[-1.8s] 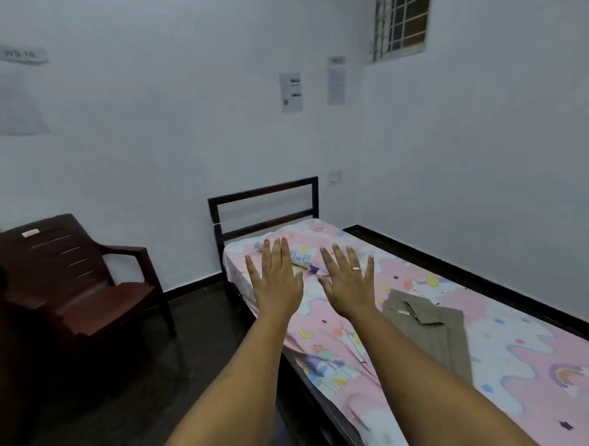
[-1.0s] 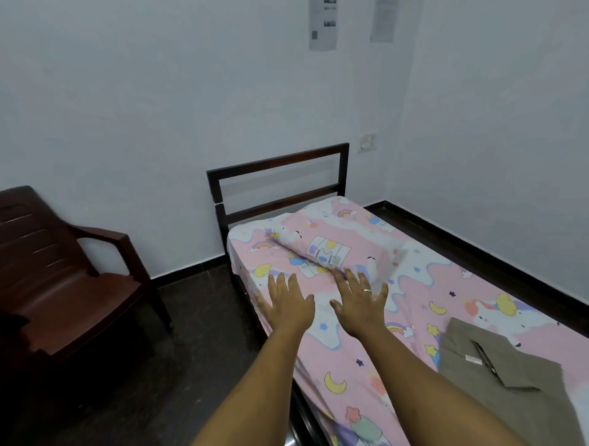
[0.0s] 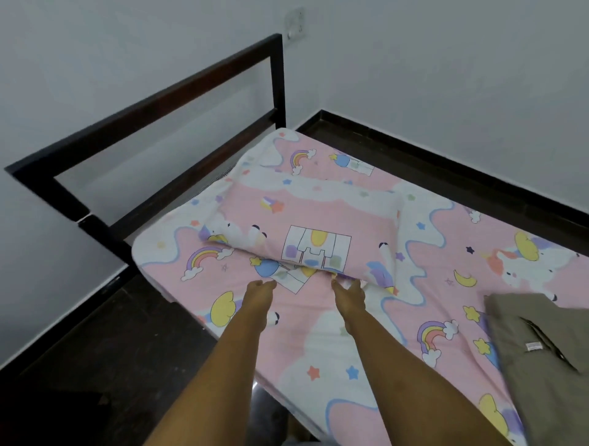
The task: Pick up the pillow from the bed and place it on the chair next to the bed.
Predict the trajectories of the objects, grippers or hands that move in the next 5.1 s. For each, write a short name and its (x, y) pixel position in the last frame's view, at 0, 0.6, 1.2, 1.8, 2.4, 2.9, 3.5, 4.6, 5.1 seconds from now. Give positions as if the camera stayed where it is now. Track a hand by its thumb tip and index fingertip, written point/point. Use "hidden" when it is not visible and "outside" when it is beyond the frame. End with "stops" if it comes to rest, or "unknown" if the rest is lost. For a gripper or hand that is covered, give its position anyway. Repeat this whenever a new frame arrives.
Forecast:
pink patterned pillow: (308, 225) (308, 225) (304, 229) (268, 239) (249, 258) (233, 250) (73, 308) outside outside
left hand: (274, 283)/(267, 286) (264, 240)/(262, 252) (271, 239)/(270, 251) (204, 197)/(209, 195) (202, 227)/(202, 233) (160, 223)/(161, 229) outside outside outside
right hand: (333, 280)/(355, 279) (315, 213)/(326, 199) (305, 194)/(309, 190) (281, 185)/(286, 193) (266, 214)/(281, 222) (258, 211)/(265, 214) (102, 230)/(113, 227) outside outside

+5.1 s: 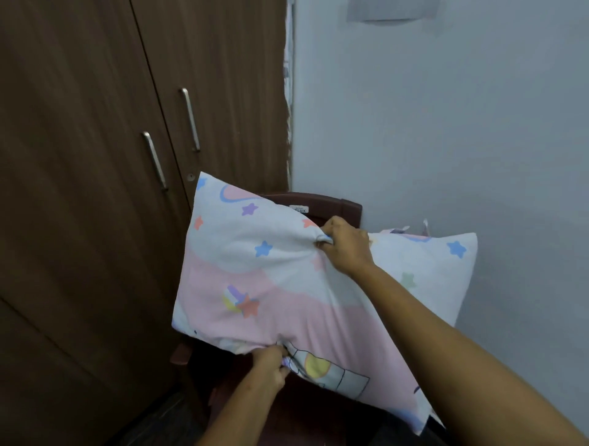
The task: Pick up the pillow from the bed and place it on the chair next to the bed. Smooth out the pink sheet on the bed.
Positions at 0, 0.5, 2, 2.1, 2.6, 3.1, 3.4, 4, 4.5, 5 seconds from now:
pink patterned pillow: (318, 299) (291, 267) (270, 263) (276, 262) (339, 284) (339, 284) hidden hidden hidden hidden
left hand: (281, 359)/(284, 348) (280, 322)/(281, 316) (318, 271)/(333, 249) (337, 281)/(357, 261) (407, 422)/(429, 407) outside outside outside unknown
right hand: (317, 236)/(322, 235) (295, 224)/(294, 224) (358, 290)/(367, 274) (378, 312)/(389, 295) outside outside outside outside outside outside

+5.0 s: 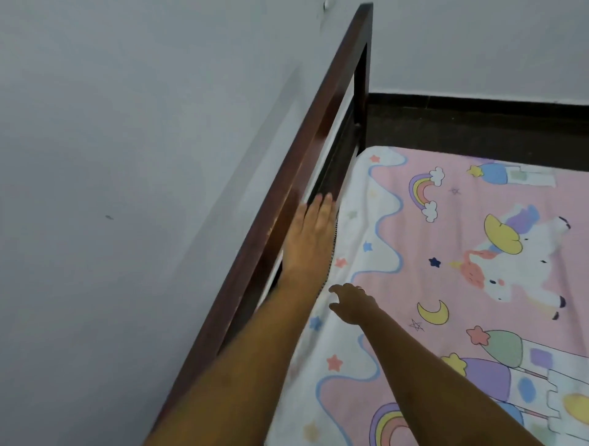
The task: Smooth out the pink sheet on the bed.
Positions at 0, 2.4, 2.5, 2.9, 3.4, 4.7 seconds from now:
pink unicorn bed sheet: (465, 299) hidden (495, 371) (500, 393) (525, 436) outside

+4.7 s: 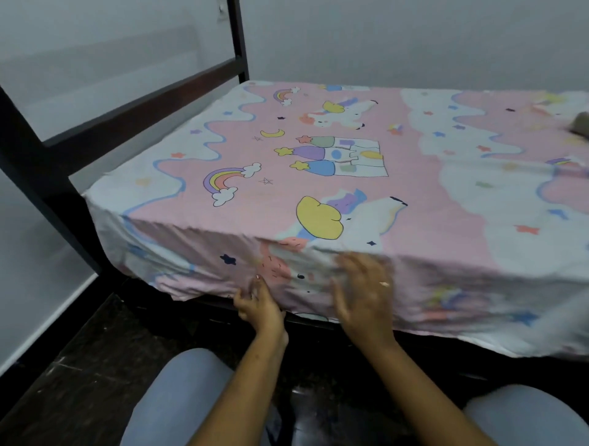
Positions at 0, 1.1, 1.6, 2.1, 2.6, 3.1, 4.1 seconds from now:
pink unicorn bed sheet: (405, 189) (441, 189) (494, 194) (550, 199) (562, 205) (581, 202) outside
left hand: (259, 275)/(243, 284) (324, 317)/(321, 319) (478, 267)/(474, 264) (527, 288)/(547, 239) (557, 304)/(569, 242) outside outside
right hand: (338, 275)/(340, 253) (419, 340)/(423, 336) (571, 329)/(566, 337) (563, 360)/(562, 370) outside outside outside

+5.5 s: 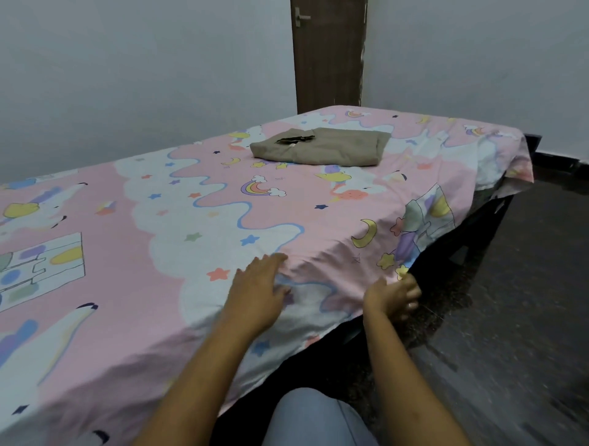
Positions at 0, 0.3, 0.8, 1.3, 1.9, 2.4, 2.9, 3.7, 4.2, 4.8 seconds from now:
pink unicorn bed sheet: (258, 211) (242, 217) (221, 225) (213, 227) (198, 233) (203, 229) (153, 241) (81, 262) (39, 276) outside
left hand: (286, 281)/(286, 251) (166, 273)/(178, 257) (197, 312)/(188, 303) (180, 315)/(175, 302) (69, 297)/(80, 291) (103, 323)/(103, 302) (9, 348)/(9, 333) (1, 361)/outside outside outside
right hand: (382, 277)/(395, 276) (194, 286)/(196, 292) (355, 213)/(358, 213) (257, 260)/(255, 254) (123, 302)/(125, 284) (298, 220)/(305, 219) (23, 338)/(32, 318) outside outside outside

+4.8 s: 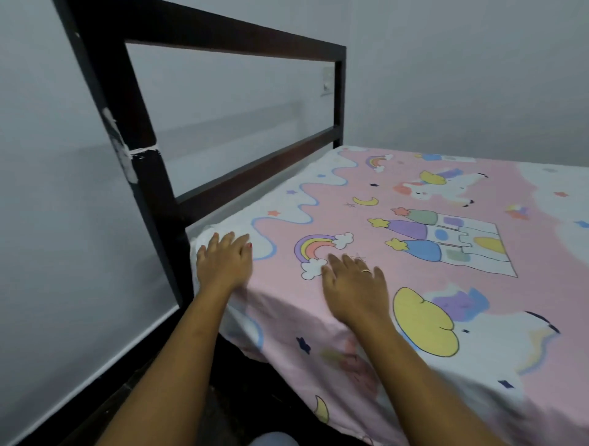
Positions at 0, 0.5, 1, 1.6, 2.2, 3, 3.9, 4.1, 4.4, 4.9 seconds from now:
pink unicorn bed sheet: (451, 248) (433, 247) (450, 249) (431, 251) (429, 256) (449, 256) (565, 280) outside outside outside
left hand: (246, 243)/(245, 232) (228, 233)/(212, 233) (240, 231)/(208, 244) (195, 243)/(198, 256) (185, 268)/(189, 268) (186, 279)/(191, 279) (411, 262)/(413, 242) (477, 291)/(465, 280) (487, 308)/(466, 289) outside/(577, 323)
right hand: (327, 266)/(331, 250) (329, 266)/(331, 252) (330, 267)/(331, 253) (331, 266)/(332, 254) (331, 266)/(331, 255) (331, 267)/(332, 255) (415, 287)/(414, 267) (464, 304)/(461, 274) outside outside

